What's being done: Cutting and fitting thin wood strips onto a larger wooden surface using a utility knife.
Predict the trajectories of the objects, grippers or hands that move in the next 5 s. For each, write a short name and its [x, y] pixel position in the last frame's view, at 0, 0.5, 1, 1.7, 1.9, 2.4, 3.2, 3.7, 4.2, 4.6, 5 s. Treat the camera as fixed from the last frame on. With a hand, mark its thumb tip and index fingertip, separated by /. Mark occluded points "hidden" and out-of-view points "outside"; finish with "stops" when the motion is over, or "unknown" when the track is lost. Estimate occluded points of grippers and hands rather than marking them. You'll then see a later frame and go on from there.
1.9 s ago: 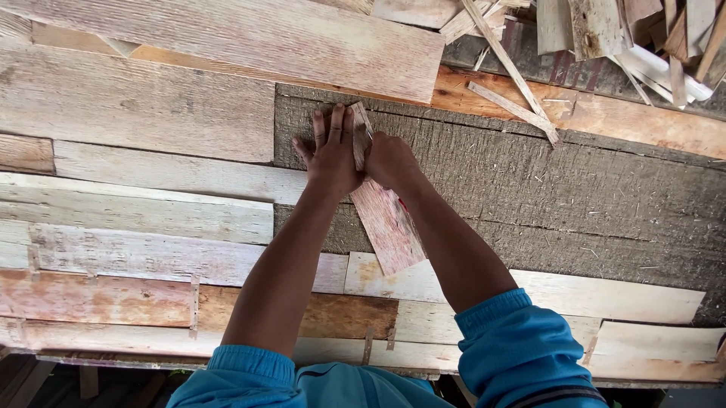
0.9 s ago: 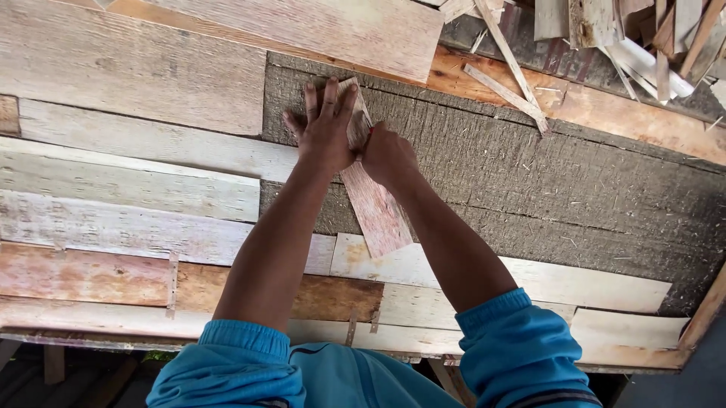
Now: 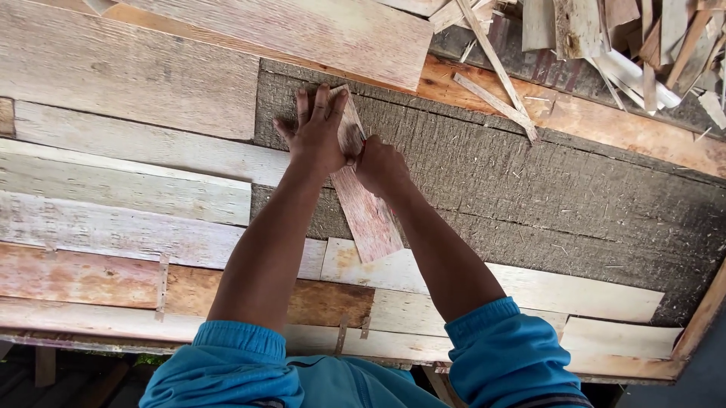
red utility knife: [364, 143] [370, 161] [377, 180] [382, 190] [382, 193] [384, 200] [387, 200] [406, 207] [354, 110] stops
right hand: [358, 156]/[367, 159] [364, 170]/[371, 173] [373, 185]/[379, 186] [378, 198]/[384, 200] [379, 200]/[385, 201] [380, 206]/[387, 205] [389, 209]/[396, 211] [387, 193]/[391, 198] [348, 113]/[358, 121] [348, 110]/[357, 116] [348, 107]/[356, 113]

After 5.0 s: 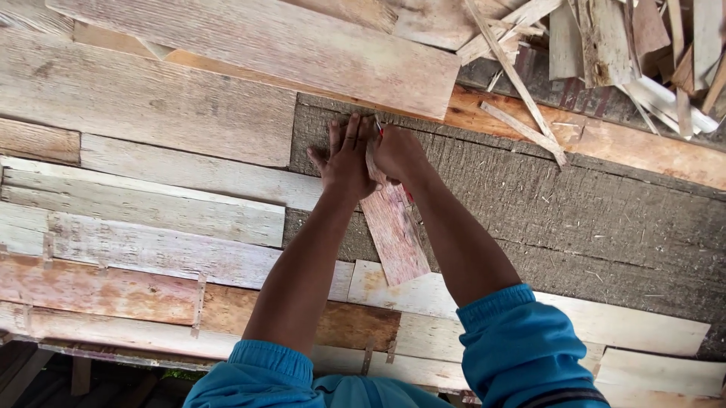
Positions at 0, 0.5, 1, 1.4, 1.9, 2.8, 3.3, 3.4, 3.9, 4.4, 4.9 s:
short pinkish wood strip: [385, 204] [387, 203] [387, 197] [389, 201] [387, 202] [389, 203] [379, 200] [379, 203] [398, 213] [366, 237] [371, 239]
red utility knife: [382, 135] [392, 166] [406, 207] [417, 222] [413, 198] [438, 208] [422, 223] [420, 225] [420, 271] [476, 265] [464, 263]
thin wood sliver: hidden hidden [393, 159] [393, 159] [393, 159] [537, 126] stops
left hand: [380, 186]/[364, 118] [381, 184]/[362, 118] [381, 185]/[362, 116] [382, 185]/[362, 116] [382, 185]/[362, 116] [381, 185]/[362, 118] [381, 220]/[370, 201] [381, 222]/[364, 205] [374, 218]/[379, 201] [356, 220]/[375, 217] [366, 225]/[378, 220]
right hand: [377, 134]/[384, 139] [387, 168]/[394, 174] [405, 211]/[409, 215] [413, 227]/[415, 234] [401, 205]/[415, 198] [422, 213]/[429, 205] [410, 230]/[419, 230] [410, 230]/[418, 231] [403, 257]/[407, 256] [463, 254]/[473, 247] [444, 259]/[456, 250]

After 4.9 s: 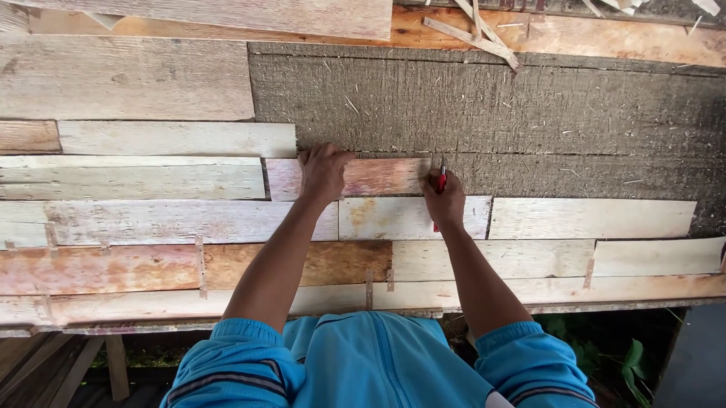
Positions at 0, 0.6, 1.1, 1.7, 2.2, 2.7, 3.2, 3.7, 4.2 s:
left hand: [342, 164]/[352, 158] [326, 199]/[309, 160] stops

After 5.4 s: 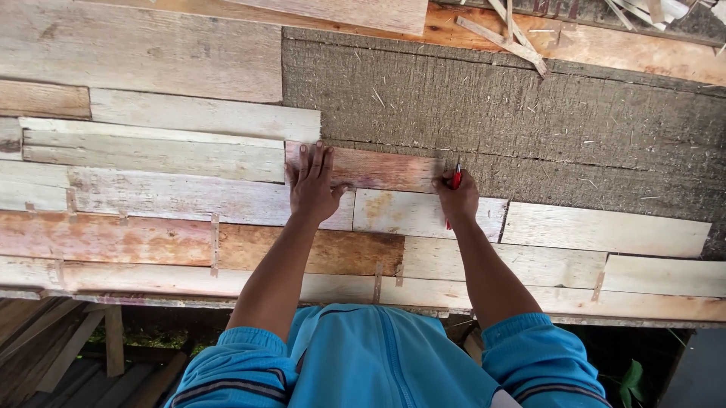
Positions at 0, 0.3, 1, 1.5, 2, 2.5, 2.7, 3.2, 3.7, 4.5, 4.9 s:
red utility knife: [456, 181] [456, 180] [454, 181] [448, 173] [318, 147] [309, 140] [308, 140] [303, 142] [330, 129] stops
right hand: [434, 185]/[444, 179] [435, 185]/[445, 178] [434, 185]/[446, 179] [427, 181]/[448, 166] [321, 153]/[328, 149] [317, 147]/[317, 143] [319, 147]/[317, 141] [317, 148]/[315, 142] [323, 144]/[335, 127] [318, 129]/[325, 131] [318, 126]/[324, 128]

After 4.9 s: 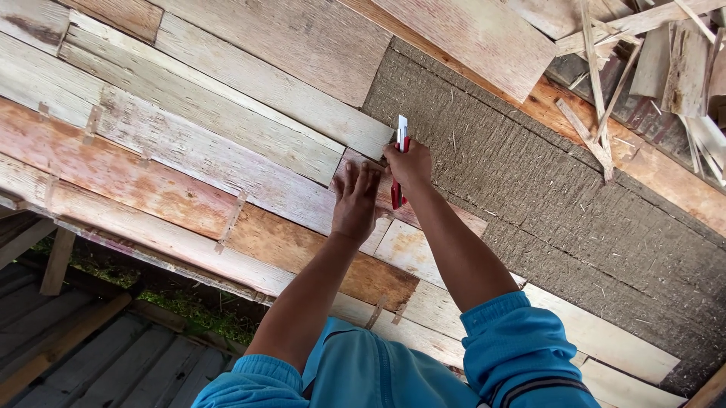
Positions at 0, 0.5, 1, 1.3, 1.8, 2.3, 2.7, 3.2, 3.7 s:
red utility knife: [400, 159] [400, 158] [399, 158] [400, 159] [400, 157] [365, 154] [365, 154] [365, 156] [389, 166]
right hand: [386, 148]/[390, 152] [384, 149]/[390, 156] [381, 149]/[386, 156] [381, 150]/[386, 157] [385, 147]/[395, 154] [372, 167]/[375, 162] [371, 165]/[374, 161] [375, 164]/[376, 163] [405, 177]/[400, 163]

